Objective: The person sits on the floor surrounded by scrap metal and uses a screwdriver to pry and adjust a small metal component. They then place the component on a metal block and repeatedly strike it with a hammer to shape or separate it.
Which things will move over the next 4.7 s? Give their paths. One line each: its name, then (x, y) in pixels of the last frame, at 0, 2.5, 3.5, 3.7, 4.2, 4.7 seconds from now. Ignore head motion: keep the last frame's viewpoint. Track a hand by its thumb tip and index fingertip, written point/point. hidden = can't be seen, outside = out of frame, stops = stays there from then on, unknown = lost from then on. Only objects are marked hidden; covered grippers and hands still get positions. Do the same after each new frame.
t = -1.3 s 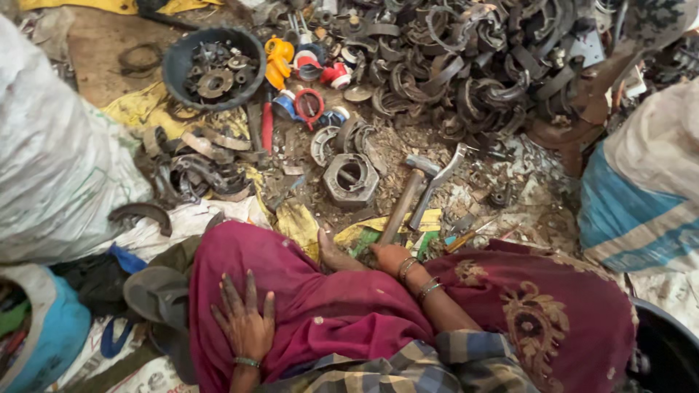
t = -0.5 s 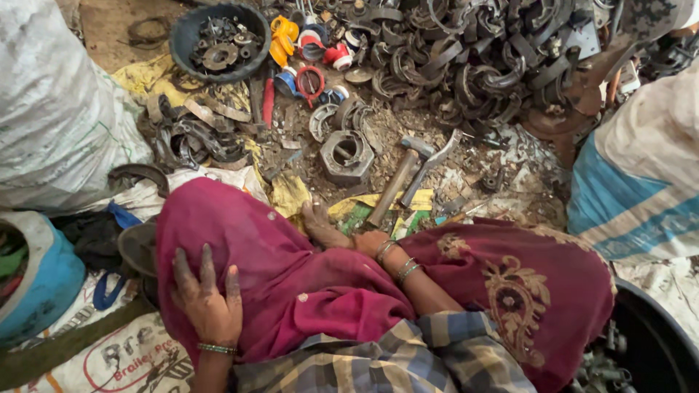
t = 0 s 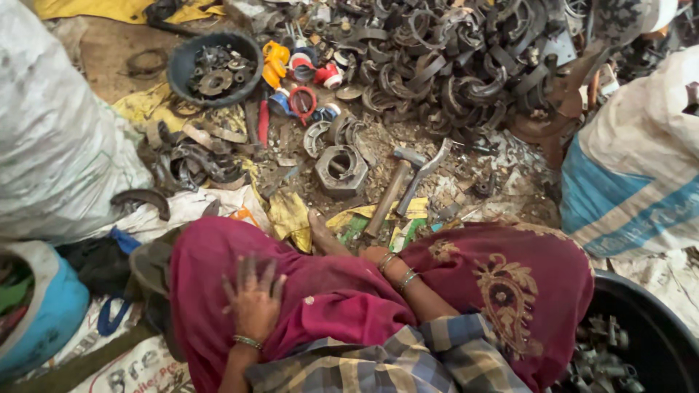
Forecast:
small metal component with lever: hidden hidden (468, 182) (454, 170) (392, 184) (361, 189)
right hand: (355, 260)/(362, 261) (375, 217)/(376, 215) (455, 187)/(458, 179) (446, 173)/(451, 164) (404, 194)/(394, 186) (381, 192)/(369, 187)

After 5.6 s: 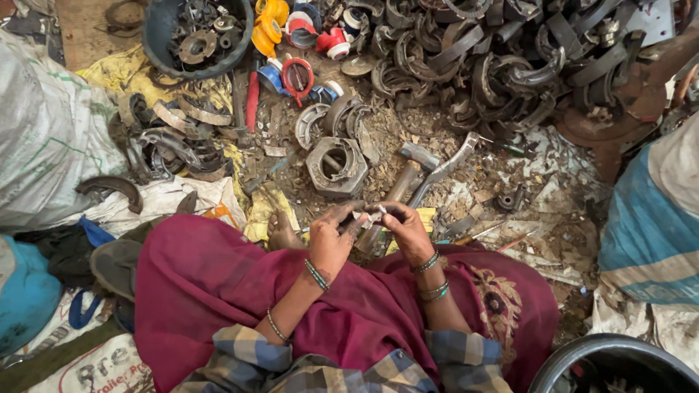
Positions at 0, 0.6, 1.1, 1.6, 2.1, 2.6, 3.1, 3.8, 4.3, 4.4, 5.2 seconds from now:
small metal component with lever: (370, 216) (368, 217) (375, 211) (336, 236) (335, 231) (331, 230) (322, 222) (322, 218) (324, 219) (324, 219) (330, 222)
yellow-handled screwdriver: (470, 239) (470, 239) (470, 239) (470, 239) (470, 239) (467, 210) (374, 265) (353, 266) (355, 266) (355, 266) (363, 267)
left hand: (366, 218)/(358, 204) (367, 222)/(364, 207) (363, 223)/(361, 205) (347, 225)/(350, 221) (330, 213)/(332, 228) (327, 215)/(337, 223) (325, 209)/(328, 221) (321, 204)/(326, 215) (323, 206)/(326, 215) (323, 205)/(326, 214) (330, 211)/(328, 213)
right hand: (386, 217)/(377, 207) (385, 217)/(379, 207) (384, 213)/(382, 203) (385, 212)/(388, 197) (465, 225)/(480, 226) (474, 207)/(480, 208) (369, 250)/(373, 227) (353, 263)/(346, 248) (352, 261)/(345, 248) (352, 262)/(345, 248) (359, 264)/(355, 250)

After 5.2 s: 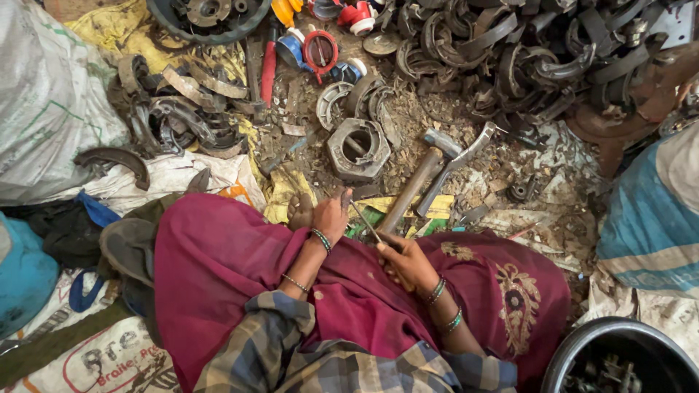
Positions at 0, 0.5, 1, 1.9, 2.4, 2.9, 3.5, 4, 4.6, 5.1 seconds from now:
left hand: (348, 192)/(343, 194) (348, 191)/(343, 194) (348, 190)/(345, 193) (349, 189)/(346, 193) (349, 189)/(346, 192) (349, 190)/(346, 193) (357, 193)/(352, 198) (355, 192)/(347, 201) (358, 195)/(348, 207) (349, 190)/(347, 201)

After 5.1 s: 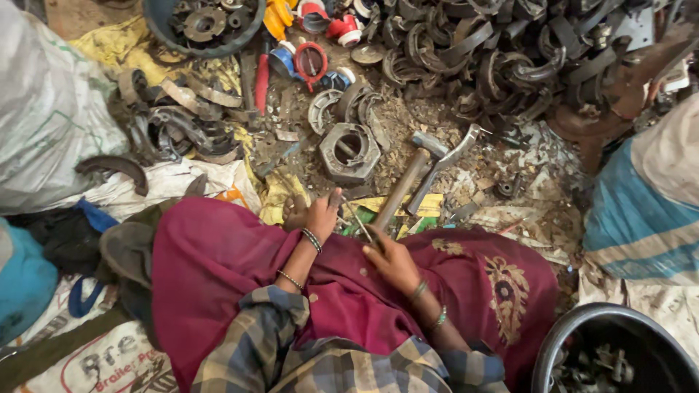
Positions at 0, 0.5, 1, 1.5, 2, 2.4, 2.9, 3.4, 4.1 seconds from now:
small metal component with lever: (339, 209) (331, 202) (332, 202) (338, 204) (340, 203) (333, 198) (334, 192) (333, 197) (321, 199)
yellow-handled screwdriver: (374, 243) (374, 243) (373, 244) (376, 246) (370, 240) (431, 208) (447, 200) stops
long screwdriver with dark green handle: (506, 140) (506, 140) (506, 140) (506, 140) (506, 140) (506, 140) (506, 140) (506, 140) (491, 160)
left hand: (337, 190)/(336, 202) (326, 185)/(340, 194) (329, 185)/(341, 191) (336, 189)/(336, 192) (340, 188)/(334, 198) (332, 184)/(335, 187) (333, 177)/(333, 187) (332, 180)/(329, 189) (320, 180)/(317, 187)
right hand: (366, 247)/(368, 218) (376, 249)/(367, 231) (376, 250)/(366, 234) (379, 244)/(370, 238) (372, 249)/(367, 229) (424, 211)/(421, 201) (512, 158)/(524, 147) (516, 142)/(527, 126) (504, 166)/(508, 159)

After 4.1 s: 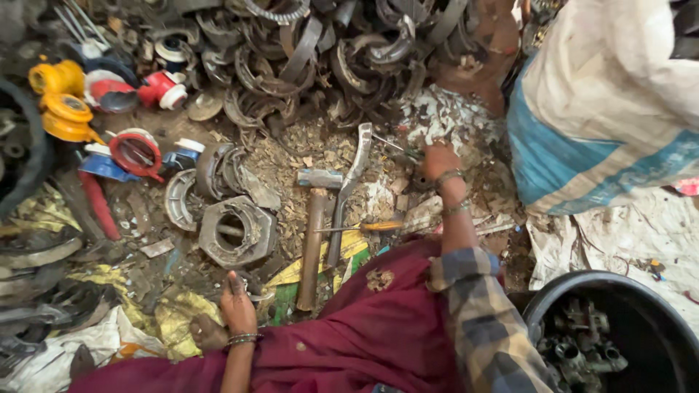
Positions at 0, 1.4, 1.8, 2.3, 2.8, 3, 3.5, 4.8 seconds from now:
small metal component with lever: (247, 289) outside outside outside outside outside outside outside
long screwdriver with dark green handle: (413, 154) (360, 368) (360, 364) (346, 391) (356, 384) (355, 391) (366, 386) outside
left hand: (233, 274)/(239, 274) outside outside/(189, 375) outside outside/(205, 387) outside/(214, 384) outside outside/(212, 391)
right hand: (424, 165)/(426, 155) outside/(361, 392) outside/(357, 386) outside outside outside outside outside

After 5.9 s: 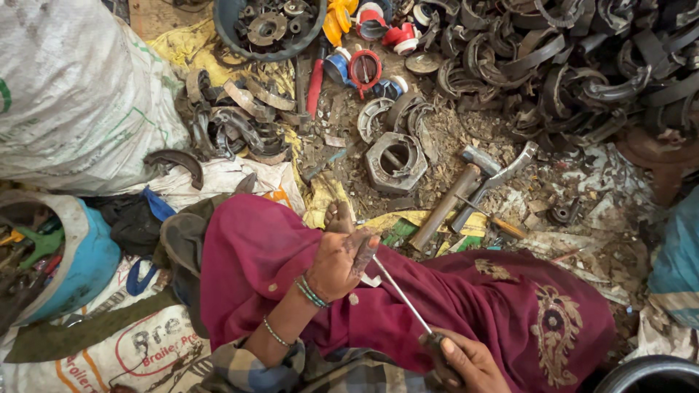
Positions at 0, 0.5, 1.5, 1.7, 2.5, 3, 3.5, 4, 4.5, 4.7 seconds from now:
small metal component with lever: (366, 262) (365, 262) (374, 254) (371, 254) (375, 259) (380, 257) (381, 257) (377, 264) stops
long screwdriver with dark green handle: (430, 333) (428, 334) (463, 313) (453, 313) (450, 320) (440, 337) stops
left hand: (376, 240)/(374, 234) (374, 242)/(373, 240) (367, 225)/(385, 244) (367, 224)/(387, 243) (374, 226)/(394, 243) (377, 230)/(382, 240) (380, 231)/(387, 236) (384, 233)/(386, 234) (382, 233)/(386, 234) (382, 234)/(389, 238)
right hand: (447, 345)/(422, 342) (445, 347)/(423, 339) (458, 327)/(470, 305) (449, 331)/(461, 308) (453, 336)/(451, 313) (454, 350)/(437, 334) stops

